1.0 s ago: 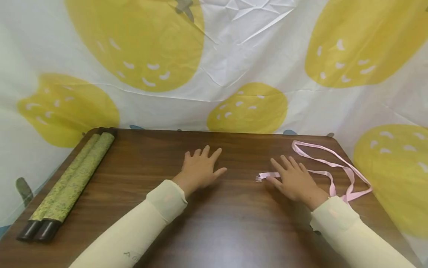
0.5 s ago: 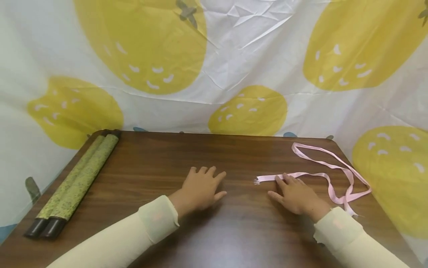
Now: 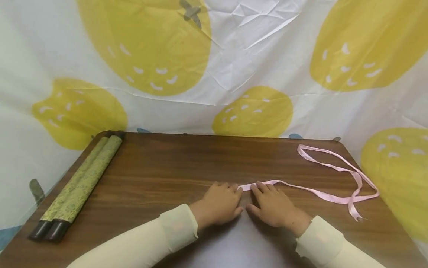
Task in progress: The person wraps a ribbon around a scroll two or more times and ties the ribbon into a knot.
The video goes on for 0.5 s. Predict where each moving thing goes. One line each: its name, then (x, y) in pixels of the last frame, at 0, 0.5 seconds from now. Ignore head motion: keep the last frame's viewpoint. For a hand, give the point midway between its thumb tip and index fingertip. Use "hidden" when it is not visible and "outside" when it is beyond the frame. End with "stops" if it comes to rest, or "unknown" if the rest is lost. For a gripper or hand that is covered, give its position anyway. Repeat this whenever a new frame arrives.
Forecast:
pink satin ribbon: (338, 194) (329, 191)
left hand: (236, 194) (220, 202)

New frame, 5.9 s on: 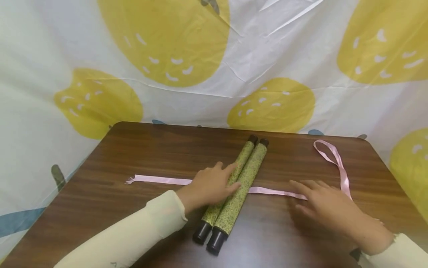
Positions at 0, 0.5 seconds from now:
left hand: (234, 172) (202, 188)
right hand: (281, 191) (222, 197)

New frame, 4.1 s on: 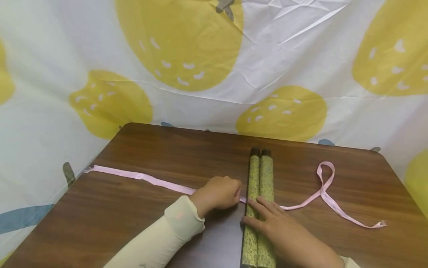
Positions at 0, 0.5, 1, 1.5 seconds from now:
pink satin ribbon: (243, 200) (245, 198) (255, 188) (258, 181)
left hand: (231, 191) (236, 192) (251, 184) (256, 179)
right hand: (250, 220) (250, 218) (251, 228) (250, 231)

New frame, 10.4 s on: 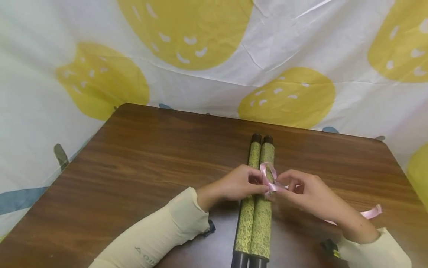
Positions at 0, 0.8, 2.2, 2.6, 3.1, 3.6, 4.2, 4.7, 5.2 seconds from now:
pink satin ribbon: (272, 185) (269, 181) (267, 183) (266, 181) (265, 181) (264, 182) (263, 188) (260, 189) (258, 189)
left hand: (261, 186) (261, 176) (260, 194) (258, 186) (249, 182) (249, 177) (234, 171) (218, 171) (196, 164)
right hand: (269, 186) (259, 186) (260, 184) (259, 184) (260, 181) (262, 184) (279, 189) (296, 194) (318, 195)

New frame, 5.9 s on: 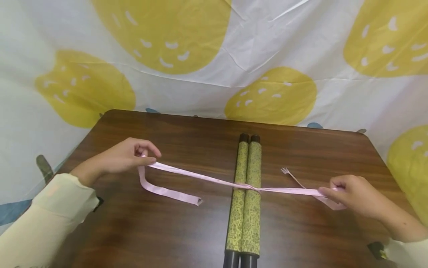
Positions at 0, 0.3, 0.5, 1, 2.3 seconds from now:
left hand: (160, 159) (160, 163) (163, 167) (193, 175) (237, 183)
right hand: (318, 188) (316, 191) (312, 196) (302, 190) (284, 171)

